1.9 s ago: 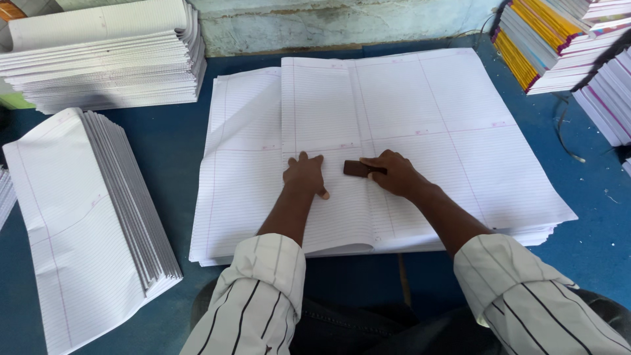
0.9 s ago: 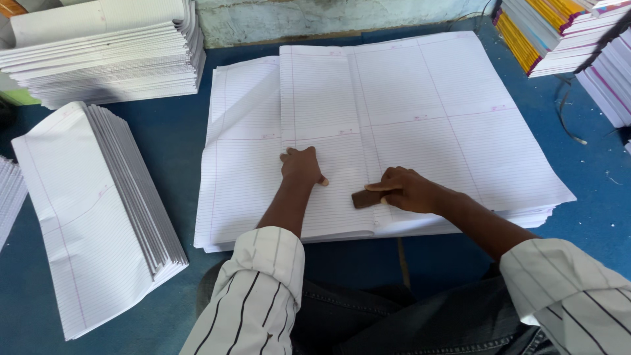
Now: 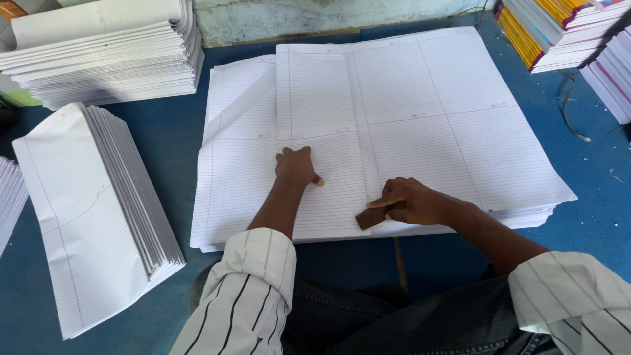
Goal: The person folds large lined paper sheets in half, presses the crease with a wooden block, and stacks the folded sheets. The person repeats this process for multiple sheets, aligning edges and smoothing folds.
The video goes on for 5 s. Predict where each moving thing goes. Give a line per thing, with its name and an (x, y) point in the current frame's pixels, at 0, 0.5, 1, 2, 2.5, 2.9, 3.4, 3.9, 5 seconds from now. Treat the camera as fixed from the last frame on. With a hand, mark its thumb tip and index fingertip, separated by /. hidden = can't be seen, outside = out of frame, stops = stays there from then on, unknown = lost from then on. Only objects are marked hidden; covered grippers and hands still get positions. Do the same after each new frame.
brown wooden block: (379, 214) (416, 168) (519, 149) (564, 209) stops
left hand: (323, 186)/(306, 152) (323, 187)/(306, 153) (325, 187)/(307, 152) (323, 189)/(304, 152) (323, 189)/(303, 152) (324, 185)/(299, 155) (302, 188)/(276, 169) (286, 200)/(275, 193) (298, 184)/(296, 191)
right hand: (388, 218)/(368, 207) (422, 174)/(411, 158) (516, 147)/(514, 134) (569, 193)/(572, 201) (558, 145)/(567, 149) (487, 132)/(494, 126) (409, 165)/(414, 155) (359, 189)/(376, 182) (355, 181)/(358, 176)

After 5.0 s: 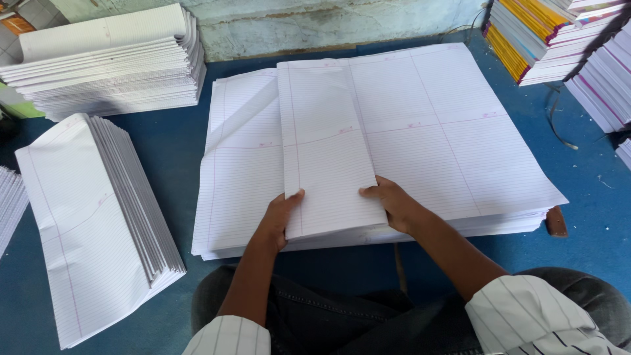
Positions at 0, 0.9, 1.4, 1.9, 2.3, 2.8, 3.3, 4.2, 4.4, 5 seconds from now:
narrow folded bundle of lined sheets: (324, 140) (254, 123) (150, 130) (56, 181) (50, 211) (64, 217) (67, 218) (82, 214) (82, 210) (88, 221)
left hand: (303, 192)/(300, 199) (232, 189)/(231, 177) (133, 208)/(134, 193) (50, 266)/(47, 252) (39, 295)/(36, 285) (60, 296)/(35, 296) (66, 292)/(41, 293) (88, 273)/(60, 288) (95, 271)/(83, 279) (123, 217)/(85, 202)
right hand: (358, 189)/(361, 184) (289, 178)/(296, 158) (189, 189)/(197, 162) (101, 244)/(109, 212) (110, 272)/(120, 237) (121, 276)/(130, 233) (121, 275)/(131, 233) (134, 261)/(165, 229) (122, 252)/(154, 220) (179, 184)/(196, 160)

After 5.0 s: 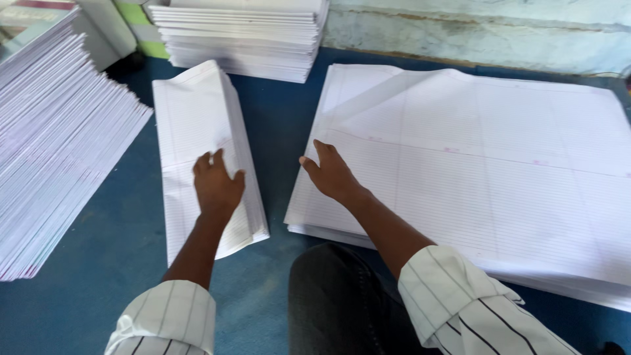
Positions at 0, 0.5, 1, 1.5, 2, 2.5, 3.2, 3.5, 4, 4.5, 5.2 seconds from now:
left hand: (243, 174)/(218, 151) (361, 181)/(355, 162) (393, 217)/(379, 196) (395, 221)/(383, 195) (393, 219)/(386, 197) (474, 239)/(482, 228) (550, 267)/(551, 253) (592, 285)/(592, 275) outside outside outside
right hand: (303, 159)/(318, 141) (391, 172)/(402, 163) (454, 217)/(447, 201) (526, 243)/(514, 223) (583, 259)/(586, 238) outside outside outside outside outside outside

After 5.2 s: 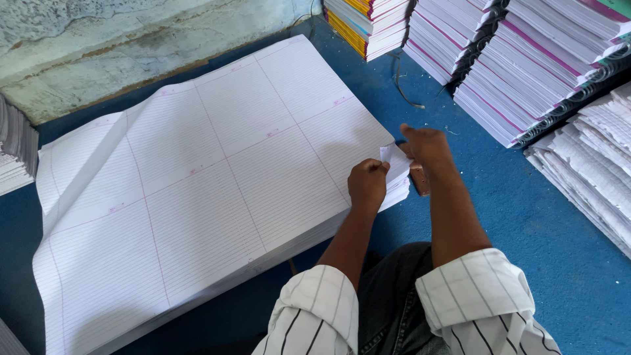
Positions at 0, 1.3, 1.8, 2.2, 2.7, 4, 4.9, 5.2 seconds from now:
left hand: (388, 164)/(386, 170) (349, 139)/(346, 136) (322, 119)/(330, 125) (299, 109)/(316, 116) (301, 100)/(313, 110) (347, 104)/(324, 103) (353, 104)/(337, 102) (352, 104)/(338, 101)
right hand: (402, 126)/(406, 145) (395, 154)/(414, 172) (394, 178)/(402, 178) (396, 183)/(407, 184) (396, 182)/(402, 184) stops

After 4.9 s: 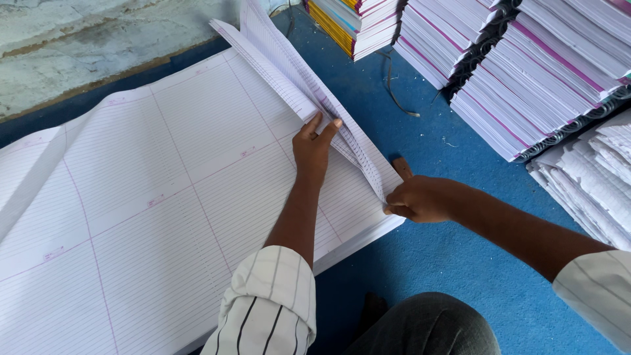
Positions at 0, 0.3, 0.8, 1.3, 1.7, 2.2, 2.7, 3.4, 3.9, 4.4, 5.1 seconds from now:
left hand: (340, 123)/(321, 116) (338, 123)/(322, 115) (336, 127)/(327, 113) (334, 132)/(327, 116) (332, 133)/(326, 112) (339, 121)/(325, 116) (334, 126)/(334, 129) (334, 122)/(331, 134) (331, 122)/(329, 132) (317, 122)/(294, 110) (318, 119)/(322, 115)
right hand: (390, 217)/(394, 216) (390, 217)/(392, 215) (390, 218)/(392, 216) (392, 216)/(392, 215) (391, 217)/(394, 216) (391, 218)/(393, 216) (390, 217)/(391, 215) (367, 154)/(380, 144) (353, 132)/(365, 149) (357, 129)/(361, 133) (359, 136)/(371, 140)

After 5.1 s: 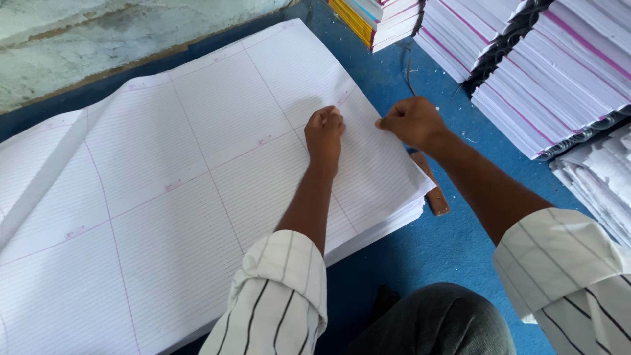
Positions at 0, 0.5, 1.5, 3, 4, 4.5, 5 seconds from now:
bunch of large lined sheets: (210, 171) (202, 175) (207, 173) (109, 211) (90, 220) (95, 216) (99, 215)
left hand: (338, 109)/(341, 106) (310, 110)/(306, 119) (162, 200)/(163, 209) (5, 274)/(0, 281) outside outside outside
right hand: (379, 126)/(391, 131) (319, 144)/(330, 146) (242, 189)/(250, 154) (174, 214)/(191, 169) (168, 206)/(182, 169) (173, 190)/(186, 158) (179, 202)/(185, 158)

